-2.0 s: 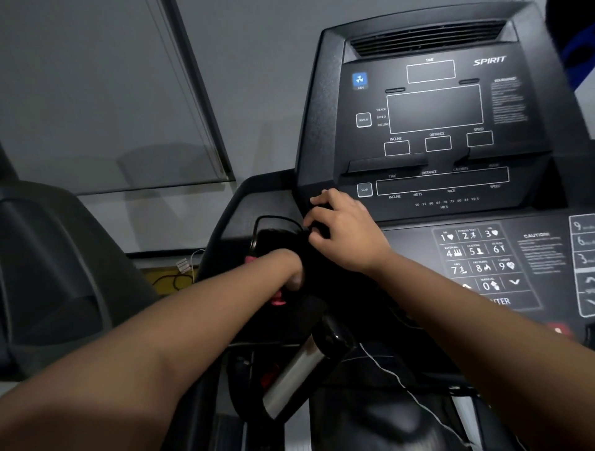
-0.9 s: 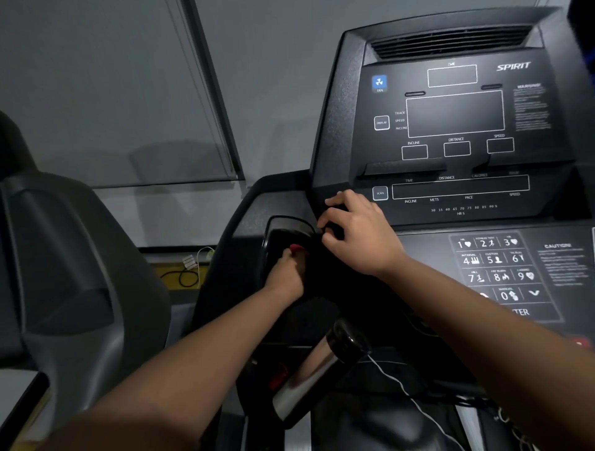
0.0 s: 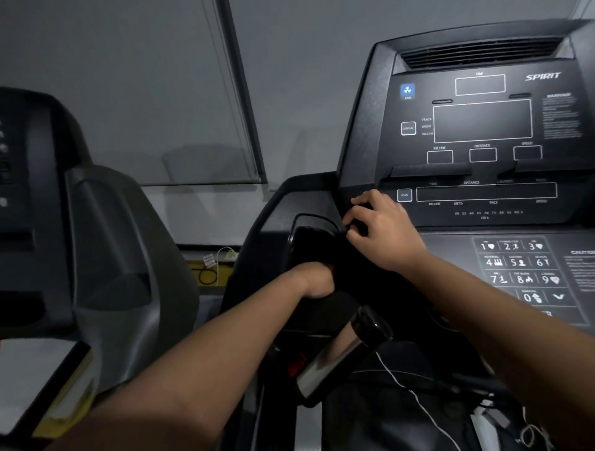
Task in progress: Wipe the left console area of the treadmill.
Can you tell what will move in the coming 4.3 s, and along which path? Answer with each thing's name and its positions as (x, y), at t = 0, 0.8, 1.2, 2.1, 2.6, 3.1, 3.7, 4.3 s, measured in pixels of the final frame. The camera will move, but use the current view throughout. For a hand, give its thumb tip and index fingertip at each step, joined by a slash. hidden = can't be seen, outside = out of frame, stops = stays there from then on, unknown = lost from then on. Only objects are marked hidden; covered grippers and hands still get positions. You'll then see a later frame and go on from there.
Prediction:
pink-red cleaning cloth: hidden (294, 241) (306, 296) (320, 257) hidden hidden (331, 261) (269, 254)
left hand: (326, 280)/(326, 283) (300, 260)/(304, 246) (320, 280)/(310, 290) (315, 261)/(316, 265) (315, 276)/(317, 261) (320, 283)/(315, 278) (326, 266)/(344, 249) (251, 248)/(269, 256)

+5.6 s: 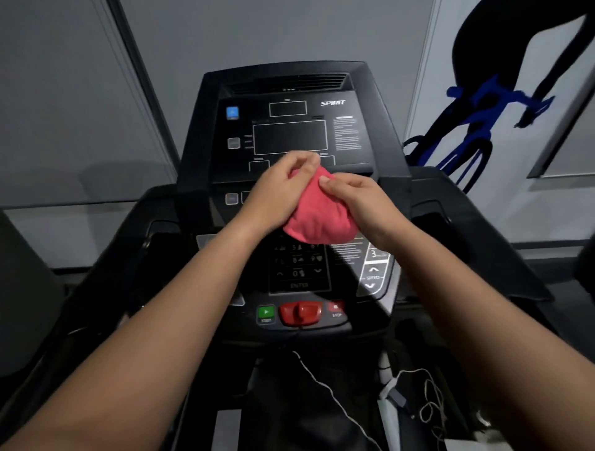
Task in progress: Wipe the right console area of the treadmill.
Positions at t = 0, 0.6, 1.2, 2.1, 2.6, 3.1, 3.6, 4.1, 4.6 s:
pink-red cleaning cloth: (318, 212) (361, 199) (348, 182) (460, 184) (427, 227) (462, 185) (414, 208) (440, 197) (414, 219)
left hand: (316, 157)/(321, 158) (343, 155)/(332, 182) (330, 127)/(333, 147) (397, 156)/(399, 161) (392, 159)/(393, 163) (398, 161)/(402, 145) (397, 164)/(403, 141) (398, 165)/(405, 145) (399, 165)/(405, 146)
right hand: (317, 180)/(315, 194) (354, 192)/(356, 186) (352, 148)/(339, 157) (452, 177)/(455, 161) (415, 214)/(411, 211) (457, 165)/(457, 148) (424, 222)/(413, 207) (427, 185)/(441, 168) (415, 214)/(410, 196)

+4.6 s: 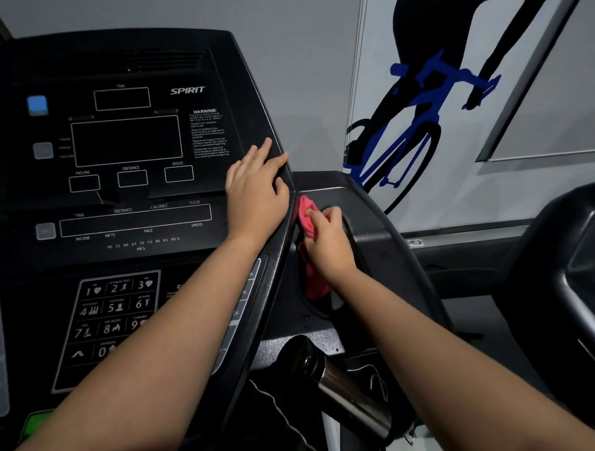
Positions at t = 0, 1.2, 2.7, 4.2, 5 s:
pink-red cleaning cloth: (310, 240) (354, 244) (298, 260) (355, 227) (366, 232)
right hand: (309, 235)/(306, 211) (359, 204)/(358, 198) (301, 267)/(285, 256) (374, 190)/(379, 189) (376, 196)/(390, 199)

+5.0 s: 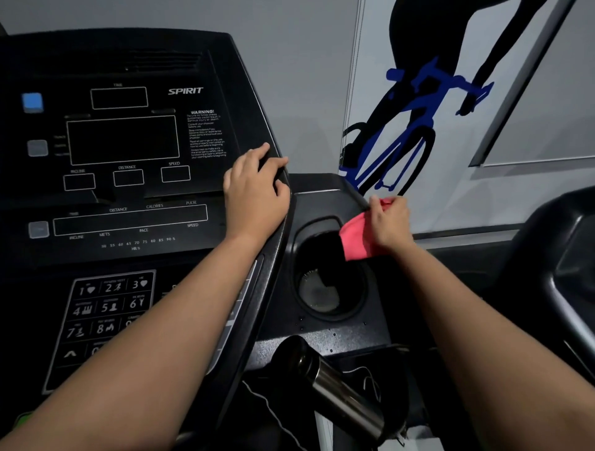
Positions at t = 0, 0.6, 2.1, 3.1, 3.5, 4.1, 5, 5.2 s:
pink-red cleaning cloth: (361, 234) (324, 202) (285, 289) (272, 319) (268, 326) (308, 327) (280, 309) (284, 270)
right hand: (371, 198)/(384, 202) (315, 203)/(340, 164) (277, 296)/(296, 248) (263, 336)/(293, 261) (283, 318)/(283, 262) (310, 367)/(297, 275) (273, 308)/(293, 287) (276, 276)/(296, 263)

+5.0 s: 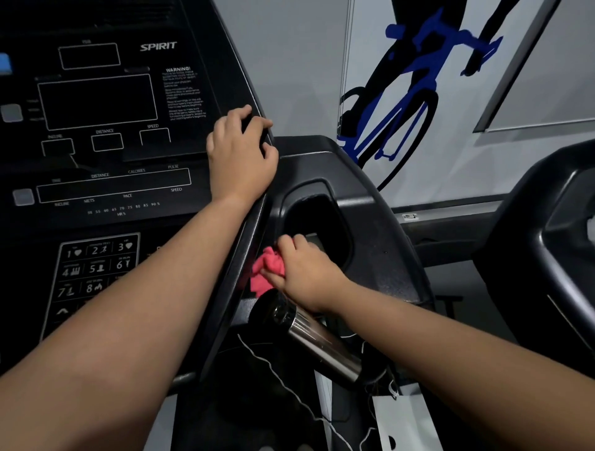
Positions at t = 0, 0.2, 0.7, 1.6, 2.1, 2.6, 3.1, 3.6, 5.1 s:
pink-red cleaning cloth: (266, 271) (271, 235) (281, 265) (294, 276) (293, 281) (322, 287) (353, 281) (349, 218) (338, 175)
right hand: (258, 269)/(279, 250) (262, 240)/(283, 227) (269, 288)/(271, 274) (286, 297)/(276, 255) (280, 296)/(282, 266) (318, 310)/(312, 269) (350, 293)/(354, 272) (341, 216)/(352, 182) (329, 172)/(353, 156)

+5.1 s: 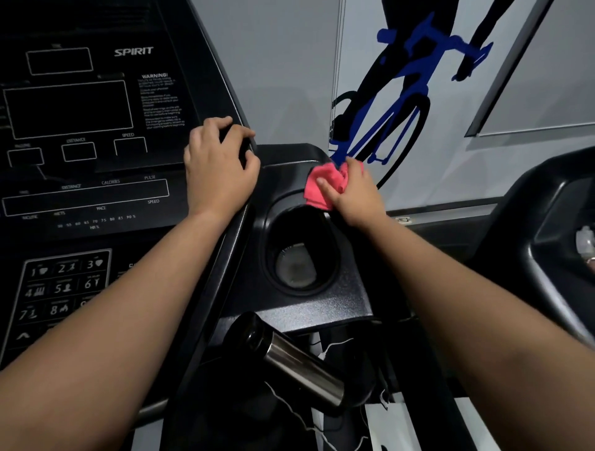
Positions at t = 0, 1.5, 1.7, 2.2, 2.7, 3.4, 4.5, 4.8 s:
pink-red cleaning cloth: (325, 184) (369, 263) (329, 263) (286, 195) (267, 254) (278, 265) (289, 270) hidden
right hand: (316, 181)/(341, 165) (352, 277)/(373, 243) (317, 280)/(324, 243) (271, 207)/(298, 182) (255, 262)/(277, 253) (277, 257)/(297, 270) (286, 252)/(294, 241) (295, 273)/(296, 283)

